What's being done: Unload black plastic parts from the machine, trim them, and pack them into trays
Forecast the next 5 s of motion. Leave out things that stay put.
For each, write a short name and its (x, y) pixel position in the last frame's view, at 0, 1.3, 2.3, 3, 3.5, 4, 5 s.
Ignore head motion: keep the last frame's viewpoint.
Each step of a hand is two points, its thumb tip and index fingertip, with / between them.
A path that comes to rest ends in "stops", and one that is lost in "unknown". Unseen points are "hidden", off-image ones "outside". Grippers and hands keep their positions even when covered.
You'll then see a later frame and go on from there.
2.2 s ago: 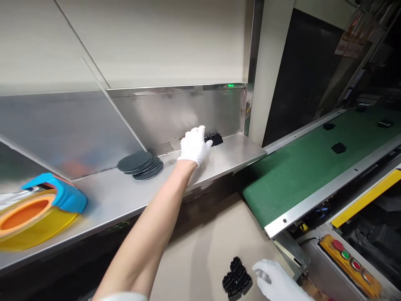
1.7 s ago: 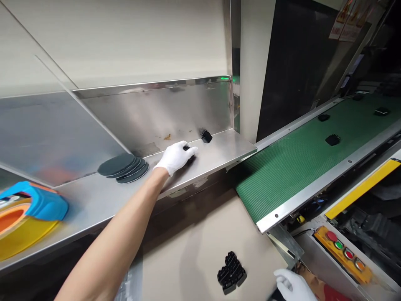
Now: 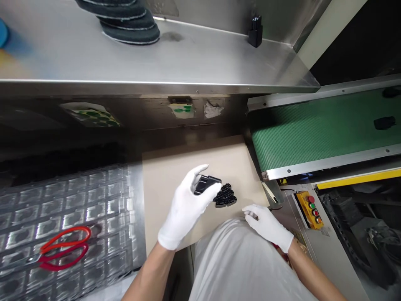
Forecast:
black plastic part: (207, 185) (239, 222) (242, 226) (230, 224) (230, 221) (227, 220) (227, 217)
trimming knife with pale handle: (270, 193) (270, 193) hidden hidden (260, 183) (264, 197) (233, 204)
left hand: (221, 183)/(207, 167) (258, 240)/(237, 203) (253, 232)/(243, 200) (238, 243)/(232, 211) (246, 233)/(230, 218) (244, 234)/(222, 218) (244, 223)/(240, 201)
right hand: (248, 216)/(241, 211) (255, 231)/(249, 228) (266, 230)/(263, 239) (259, 196)/(253, 192) (265, 190)/(267, 189) (261, 202)/(259, 209) (236, 212)/(241, 217)

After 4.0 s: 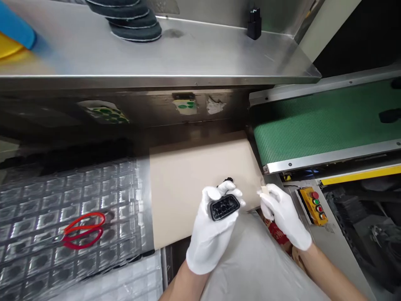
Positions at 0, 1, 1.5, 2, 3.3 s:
black plastic part: (224, 207) (227, 206) (224, 209) (220, 218) (268, 230)
trimming knife with pale handle: (264, 190) (242, 195) (245, 206) (236, 217) hidden
left hand: (237, 216)/(218, 202) (241, 211)/(238, 190) (238, 211)/(226, 194) (231, 216)/(229, 204) (267, 232)/(269, 232)
right hand: (259, 192)/(258, 199) (233, 200)/(237, 204) (256, 212)/(255, 223) (244, 226)/(246, 231) (272, 227)/(272, 239)

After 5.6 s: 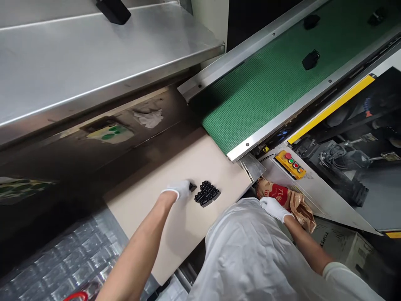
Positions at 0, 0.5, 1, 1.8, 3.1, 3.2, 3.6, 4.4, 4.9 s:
black plastic part: hidden hidden (374, 136) (371, 135) (331, 174) (304, 180) (160, 214) (150, 216) (150, 216)
black plastic part: hidden hidden (398, 153) outside (354, 160) (326, 169) (189, 193) (163, 203) (163, 203)
black plastic part: hidden hidden hidden hidden hidden hidden hidden (201, 204) (204, 213)
black plastic part: hidden hidden hidden hidden hidden hidden hidden (211, 194) (221, 196)

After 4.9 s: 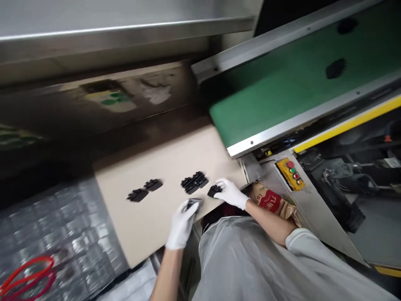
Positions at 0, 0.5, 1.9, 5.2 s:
black plastic part: (214, 191) (376, 220) hidden hidden
right hand: (216, 196)/(215, 188) (371, 208)/(366, 215) outside/(399, 184) (142, 216)/(146, 205)

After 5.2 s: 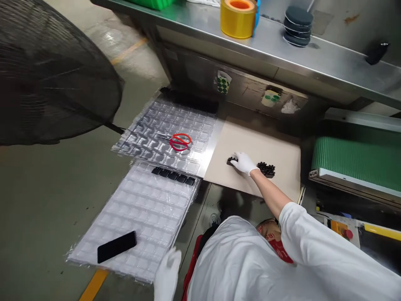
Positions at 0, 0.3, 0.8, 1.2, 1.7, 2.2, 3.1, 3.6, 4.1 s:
black plastic part: (231, 161) (231, 161) (217, 187) (219, 201) (222, 217) (204, 231) (174, 152) (162, 92) hidden
black air blow gun: hidden hidden (288, 214) (296, 220) (255, 242) (237, 246) hidden hidden (240, 207)
left hand: (183, 238)/(182, 234) (225, 172)/(222, 159) (227, 188)/(217, 180) unknown
right hand: (233, 161)/(234, 157) (260, 197)/(258, 195) (273, 208)/(275, 208) (286, 207)/(285, 208) (255, 248)/(253, 244) (235, 256)/(244, 260) unknown

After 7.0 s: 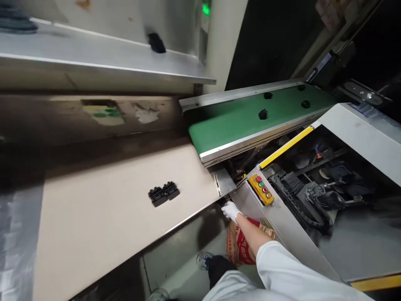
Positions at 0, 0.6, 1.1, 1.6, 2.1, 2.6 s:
black plastic part: (263, 114) (263, 114) (262, 115) (261, 115) (271, 109) (222, 196)
black plastic part: (268, 95) (268, 95) (268, 95) (267, 97) (233, 116) (197, 213)
right hand: (226, 199)/(227, 194) (256, 122)/(253, 124) (261, 117)/(264, 118) (260, 118)/(261, 117) (273, 102)/(268, 105) (215, 183)/(215, 198)

